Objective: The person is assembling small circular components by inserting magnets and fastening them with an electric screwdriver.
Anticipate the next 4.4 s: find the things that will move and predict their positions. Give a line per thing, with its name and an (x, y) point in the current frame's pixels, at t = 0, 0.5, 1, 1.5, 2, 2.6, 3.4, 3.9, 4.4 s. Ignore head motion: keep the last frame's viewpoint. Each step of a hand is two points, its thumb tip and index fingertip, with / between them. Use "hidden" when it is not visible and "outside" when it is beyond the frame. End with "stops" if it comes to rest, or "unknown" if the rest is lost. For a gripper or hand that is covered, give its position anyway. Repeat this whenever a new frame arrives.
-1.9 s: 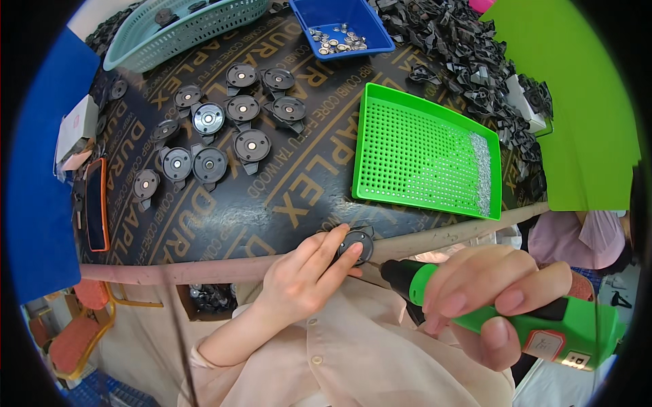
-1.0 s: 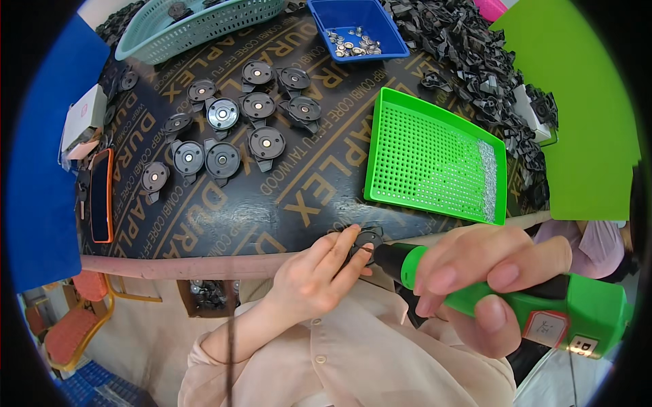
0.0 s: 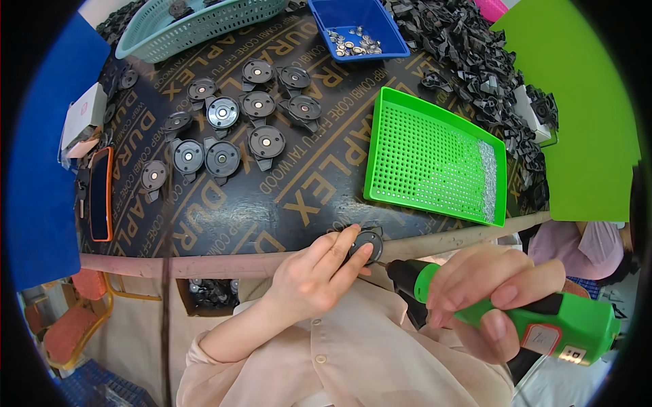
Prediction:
green electric screwdriver: (509, 309) (540, 281) (558, 266) (553, 195) (547, 190) (552, 268) (535, 284) (544, 209) (551, 268)
black circular component: (366, 247) (213, 303) hidden hidden hidden hidden hidden hidden hidden
black circular component: (222, 159) (222, 159) (218, 163) (305, 249) (363, 255) (369, 250) stops
left hand: (361, 264)/(366, 242) (243, 327)/(221, 295) (219, 169)/(196, 147) (300, 256)/(293, 230) (355, 265)/(363, 247) (359, 267)/(375, 246) (362, 266)/(376, 245) (360, 265)/(375, 245) (366, 264)/(372, 244)
right hand: (480, 321)/(505, 294) (568, 304)/(585, 271) (580, 269)/(588, 238) (542, 169)/(550, 147) (540, 166)/(538, 144) (571, 275)/(586, 237) (526, 297)/(552, 261) (538, 184)/(547, 161) (571, 275)/(587, 234)

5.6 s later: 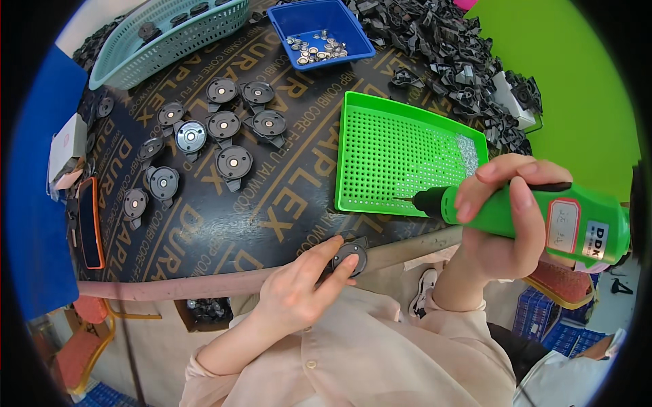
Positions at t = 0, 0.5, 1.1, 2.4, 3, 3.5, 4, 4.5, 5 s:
green electric screwdriver: (525, 216) (522, 212) (497, 319) (535, 216) (516, 202) (523, 221) (495, 298) (522, 246) (500, 210)
black circular component: (234, 163) (234, 163) (234, 163) (229, 191) (330, 251) (338, 257) stops
left hand: (347, 276)/(350, 254) (347, 276)/(350, 254) (345, 276)/(354, 254) (236, 191)/(212, 185) (330, 254)/(325, 229) (340, 281)/(345, 259) (338, 275)/(343, 255) stops
right hand: (518, 187)/(530, 162) (517, 190)/(516, 164) (478, 341)/(507, 311) (533, 200)/(535, 162) (483, 174)/(491, 147) (518, 195)/(525, 162) (469, 312)/(500, 270) (536, 248)/(544, 211) (476, 180)/(481, 156)

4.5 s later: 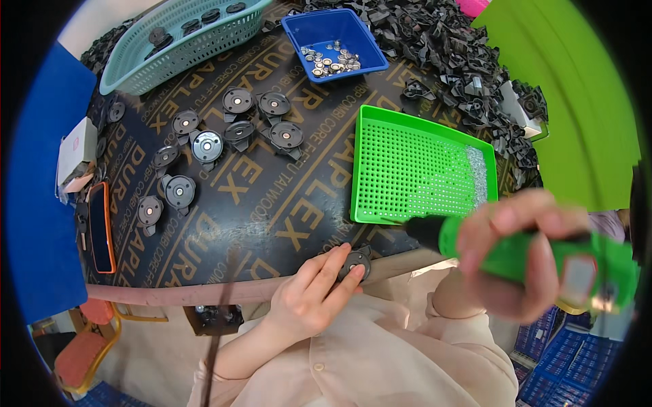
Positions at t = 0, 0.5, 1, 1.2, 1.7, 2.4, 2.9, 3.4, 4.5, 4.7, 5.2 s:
green electric screwdriver: (525, 258) (506, 225) (504, 225) (505, 220) (507, 226) (486, 311) (503, 299) (502, 218) (482, 348) (534, 312) (547, 273)
black circular component: (354, 265) (353, 264) (353, 265) (353, 265) (352, 265) (351, 265) (351, 265) (353, 265) (351, 269) (285, 312) hidden
left hand: (353, 280)/(356, 264) (351, 281)/(354, 265) (350, 282)/(356, 266) (350, 282)/(355, 265) (352, 280)/(353, 264) (353, 285)/(353, 267) (351, 283)/(353, 267) (353, 281)/(354, 265) (349, 282)/(350, 260) (301, 326)/(290, 297) (185, 200)/(159, 193)
right hand: (537, 260)/(545, 227) (484, 197)/(490, 175) (482, 199)/(488, 177) (478, 192)/(486, 169) (484, 198)/(494, 174) (451, 328)/(485, 293) (478, 322)/(502, 287) (477, 188)/(482, 165) (432, 363)/(467, 336) (555, 335)/(576, 292) (570, 266)/(584, 233)

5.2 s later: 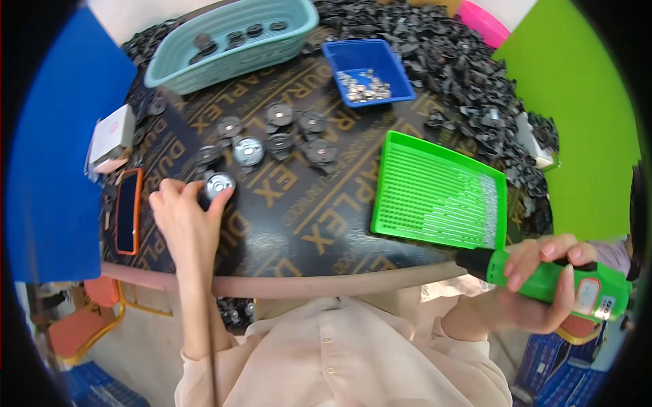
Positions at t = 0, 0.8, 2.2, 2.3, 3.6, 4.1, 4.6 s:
green electric screwdriver: (545, 282) (536, 217) (510, 303) (510, 307) (534, 224) (532, 224) (497, 312)
black circular component: (219, 187) (374, 269) (381, 274) stops
left hand: (220, 196)/(196, 186) (371, 276)/(375, 249) (371, 287)/(377, 271) (371, 287)/(377, 271) (368, 289)/(376, 272) (371, 287)/(378, 270) (375, 285)/(376, 271)
right hand: (567, 275)/(579, 245) (530, 191)/(529, 177) (490, 316)/(511, 289) (489, 318)/(510, 291) (529, 195)/(534, 180) (524, 195)/(529, 183) (482, 338)/(510, 303)

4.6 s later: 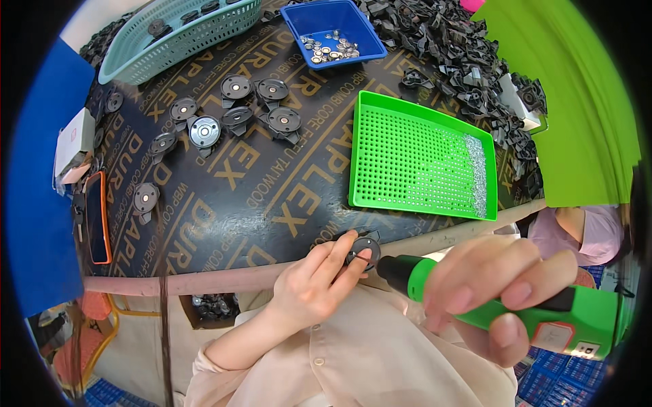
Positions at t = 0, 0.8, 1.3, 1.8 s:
green electric screwdriver: (506, 305) (528, 302) (527, 307) (522, 312)
left hand: (359, 265)/(359, 250) (363, 278)/(363, 256) (358, 265)/(361, 257) (359, 270)/(366, 257)
right hand: (489, 336)/(523, 294) (560, 322)/(567, 288) (561, 330)/(570, 294) (557, 340)/(568, 303)

